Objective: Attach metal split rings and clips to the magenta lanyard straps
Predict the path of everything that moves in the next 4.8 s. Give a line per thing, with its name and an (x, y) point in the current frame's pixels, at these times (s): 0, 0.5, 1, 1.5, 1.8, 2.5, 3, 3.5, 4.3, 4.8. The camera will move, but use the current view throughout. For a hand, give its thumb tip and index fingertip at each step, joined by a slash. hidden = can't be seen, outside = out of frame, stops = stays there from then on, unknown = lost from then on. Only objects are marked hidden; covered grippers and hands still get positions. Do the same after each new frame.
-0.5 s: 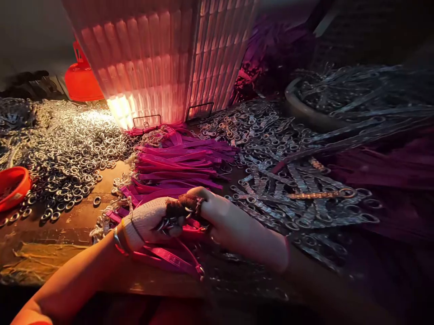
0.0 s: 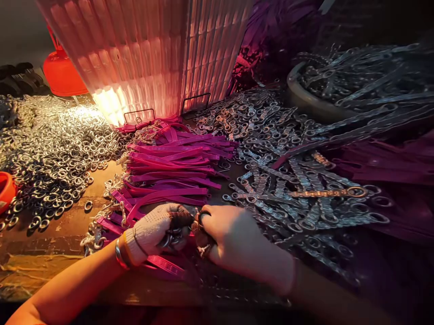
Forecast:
handful of metal split rings: (171, 238) (177, 203) (177, 211) (175, 218) (173, 223) (170, 232) (166, 227) (165, 226) (170, 230) hidden
patterned metal clip strip: hidden hidden hidden hidden hidden hidden (267, 193) (195, 202) (189, 220) hidden
left hand: (196, 220)/(189, 228) (196, 187)/(197, 188) (197, 203)/(198, 207) (191, 220)/(189, 225) (186, 227)/(196, 230) (189, 223)/(195, 225) (175, 209)/(191, 206) (176, 200)/(183, 207) (185, 205)/(184, 215) (201, 212)/(205, 211)
right hand: (198, 235)/(203, 238) (221, 202)/(212, 199) (213, 214)/(202, 209) (215, 232)/(205, 234) (215, 235)/(205, 231) (225, 240)/(219, 235) (263, 203)/(258, 200) (180, 209)/(175, 198) (197, 223)/(192, 223) (245, 213)/(242, 221)

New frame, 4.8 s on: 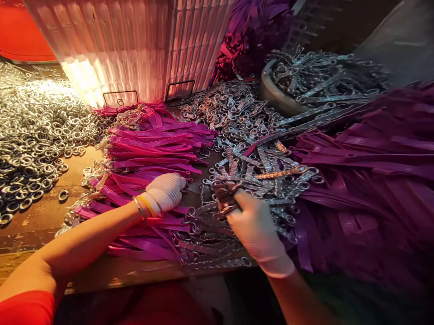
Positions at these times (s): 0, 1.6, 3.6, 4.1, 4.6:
right hand: (222, 193)/(219, 200) (186, 219)/(186, 219) (200, 183)/(200, 193) (218, 201)/(210, 200) (214, 201)/(207, 203)

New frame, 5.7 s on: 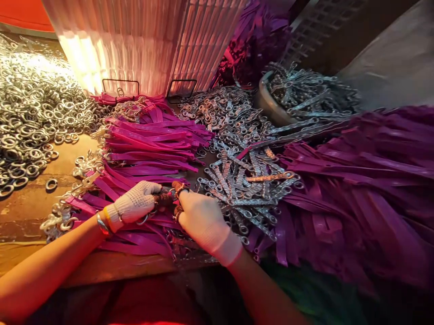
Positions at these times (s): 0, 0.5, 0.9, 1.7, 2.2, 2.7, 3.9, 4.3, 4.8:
handful of metal split rings: (146, 215) (145, 218) (150, 206) (150, 214) (151, 199) (152, 186) hidden hidden (156, 200)
patterned metal clip strip: hidden hidden (220, 168) (187, 195) (178, 204) hidden hidden hidden hidden
left hand: (173, 199)/(168, 208) (175, 198)/(176, 198) (156, 177)/(168, 188) (172, 193)/(168, 203) (164, 202)/(164, 206) (166, 166)/(176, 158) (185, 180)/(191, 176) (180, 179)/(179, 177) (185, 185)/(181, 189)
right hand: (186, 206)/(179, 203) (190, 208)/(186, 207) (217, 169)/(215, 168) (180, 197)/(168, 185) (187, 210)/(175, 197) (200, 180)/(197, 185) (213, 196)/(201, 192) (204, 198)/(188, 191) (200, 209)/(188, 209)

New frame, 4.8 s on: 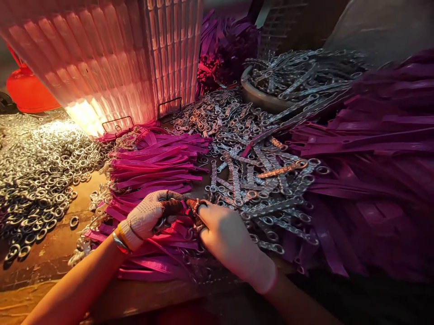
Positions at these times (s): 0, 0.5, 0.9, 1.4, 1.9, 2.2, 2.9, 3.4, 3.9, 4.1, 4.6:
handful of metal split rings: (161, 222) hidden hidden hidden hidden (154, 225) (153, 235) (158, 235) (153, 224) (147, 227) hidden
magenta lanyard strap: hidden hidden hidden (156, 208) (152, 209) (140, 213) hidden hidden hidden hidden hidden
patterned metal clip strip: hidden hidden hidden hidden (215, 183) (200, 195) (185, 195) (176, 210) (178, 217) (179, 221) (181, 221)
left hand: (185, 202)/(185, 207) (175, 218)/(181, 220) (176, 217)/(181, 222) (167, 208)/(174, 211) (153, 216)/(161, 211) (168, 213)/(178, 201) (167, 211)/(173, 212) (168, 210)/(169, 216) (155, 202)/(156, 207) (150, 204)/(160, 211) (160, 212)/(158, 220)
right hand: (211, 224)/(199, 225) (207, 222)/(196, 222) (212, 225)/(203, 222) (212, 226)/(209, 225) (227, 190)/(221, 191) (201, 201)/(183, 194) (171, 202)/(168, 192) (171, 216)/(155, 207) unknown

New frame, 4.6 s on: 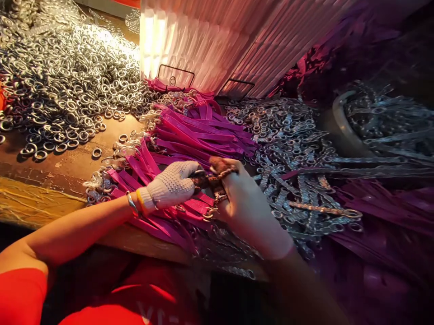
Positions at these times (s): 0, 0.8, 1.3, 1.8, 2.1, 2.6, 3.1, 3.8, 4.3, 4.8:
handful of metal split rings: hidden hidden (188, 191) (180, 187) (174, 185) (165, 181) hidden hidden hidden hidden
patterned metal clip strip: hidden hidden hidden hidden hidden (258, 183) (295, 178) (277, 214) (266, 197) hidden
left hand: (204, 179)/(200, 185) (221, 181)/(215, 183) (213, 178)/(205, 189) (189, 195)/(200, 200) (192, 192)/(194, 199) (194, 156)/(193, 168) (173, 204)/(175, 208) (221, 204)/(208, 213) (237, 175)/(230, 180) (212, 169)/(203, 167)
right hand: (221, 191)/(207, 171) (241, 188)/(232, 193) (225, 204)/(209, 183) (213, 200)/(204, 184) (212, 204)/(206, 198) (256, 187)/(253, 186) (268, 178)/(259, 170) (220, 220)/(220, 222) (239, 201)/(229, 201) (297, 171)/(278, 167)

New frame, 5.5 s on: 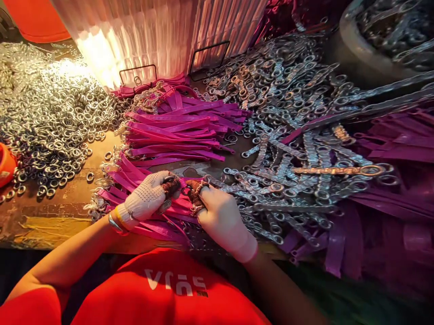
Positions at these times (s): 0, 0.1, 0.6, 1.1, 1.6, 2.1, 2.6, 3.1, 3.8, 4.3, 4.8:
magenta lanyard strap: (153, 185) (152, 187) (151, 187) (160, 178) (152, 186) hidden hidden hidden hidden hidden hidden
left hand: (182, 181)/(177, 194) (184, 182)/(175, 195) (178, 183)/(169, 197) (158, 212)/(178, 205) (162, 210)/(172, 213) (160, 189)/(168, 184) (164, 228)/(173, 222) (152, 218)/(159, 222) (165, 241)/(160, 250) (187, 228)/(175, 235) (216, 161)/(214, 159)
right hand: (203, 204)/(195, 206) (202, 205)/(195, 208) (196, 213)/(187, 212) (194, 211)/(188, 215) (189, 212)/(186, 217) (203, 222)/(199, 221) (223, 198)/(213, 198) (182, 229)/(180, 237) (179, 237)/(170, 218) (192, 239)/(193, 242) (235, 185)/(226, 180)

